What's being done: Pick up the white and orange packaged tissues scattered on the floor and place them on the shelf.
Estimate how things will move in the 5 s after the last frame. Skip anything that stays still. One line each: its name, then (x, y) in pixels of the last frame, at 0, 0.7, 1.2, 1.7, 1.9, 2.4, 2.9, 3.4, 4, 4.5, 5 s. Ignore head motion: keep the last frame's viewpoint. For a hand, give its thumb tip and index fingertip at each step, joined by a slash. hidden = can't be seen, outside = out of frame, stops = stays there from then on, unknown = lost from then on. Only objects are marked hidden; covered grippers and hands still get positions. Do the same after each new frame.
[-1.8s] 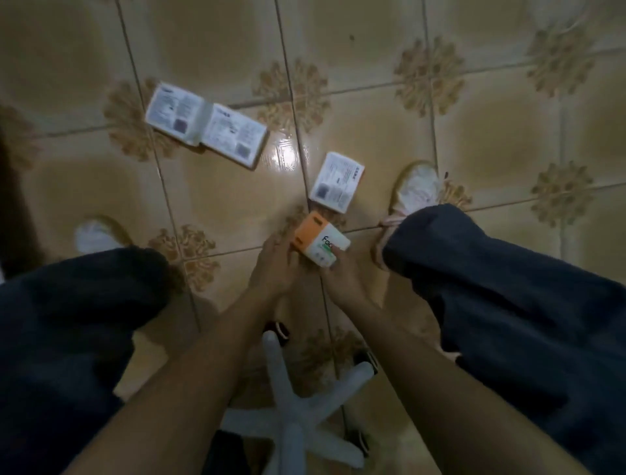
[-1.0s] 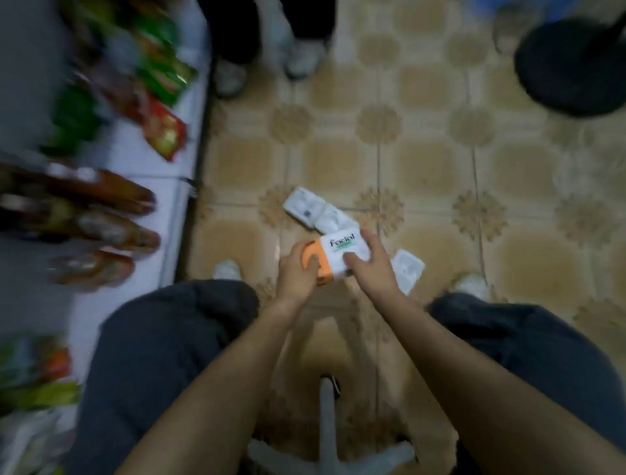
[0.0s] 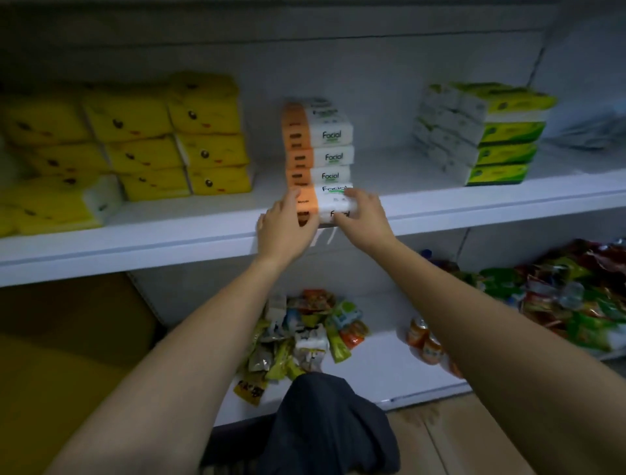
white and orange tissue pack: (322, 204) (333, 226) stops
white and orange tissue pack: outside outside outside outside outside outside outside outside (329, 169) (319, 186) (324, 189)
left hand: (313, 210)/(301, 188) (386, 233)/(377, 195) outside outside outside outside outside outside/(607, 340) (308, 160)/(287, 179) (285, 181)/(285, 188) (296, 183)/(276, 165)
right hand: (336, 211)/(346, 186) (392, 259)/(403, 217) outside outside outside outside outside outside (336, 207)/(376, 146) (340, 192)/(341, 169) (360, 210)/(370, 173)

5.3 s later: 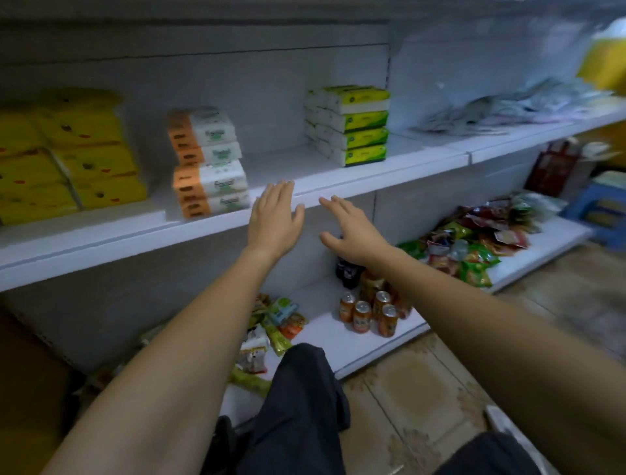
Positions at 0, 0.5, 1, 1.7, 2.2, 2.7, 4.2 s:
white and orange tissue pack: (518, 436) (518, 436) (518, 436) (535, 431) (537, 436) (521, 390) (214, 159)
left hand: (298, 201)/(287, 176) (522, 326)/(516, 306) (532, 444)/(528, 430) (521, 441)/(510, 423) (521, 429)/(512, 413) (500, 380)/(498, 373) (195, 160)/(183, 151)
right hand: (320, 231)/(321, 194) (560, 379)/(577, 351) outside (515, 437)/(529, 437) (543, 440)/(564, 438) (532, 394)/(551, 394) (240, 165)/(237, 146)

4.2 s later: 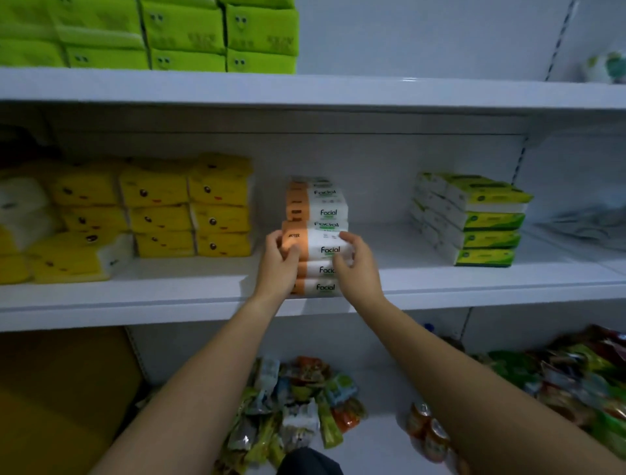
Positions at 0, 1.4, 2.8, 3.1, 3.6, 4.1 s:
white and orange tissue pack: (315, 242) (330, 246) hidden hidden hidden (375, 262)
left hand: (297, 242)/(288, 229) (311, 236)/(284, 213) outside outside outside outside
right hand: (339, 253)/(340, 232) (348, 269)/(375, 236) outside outside outside outside

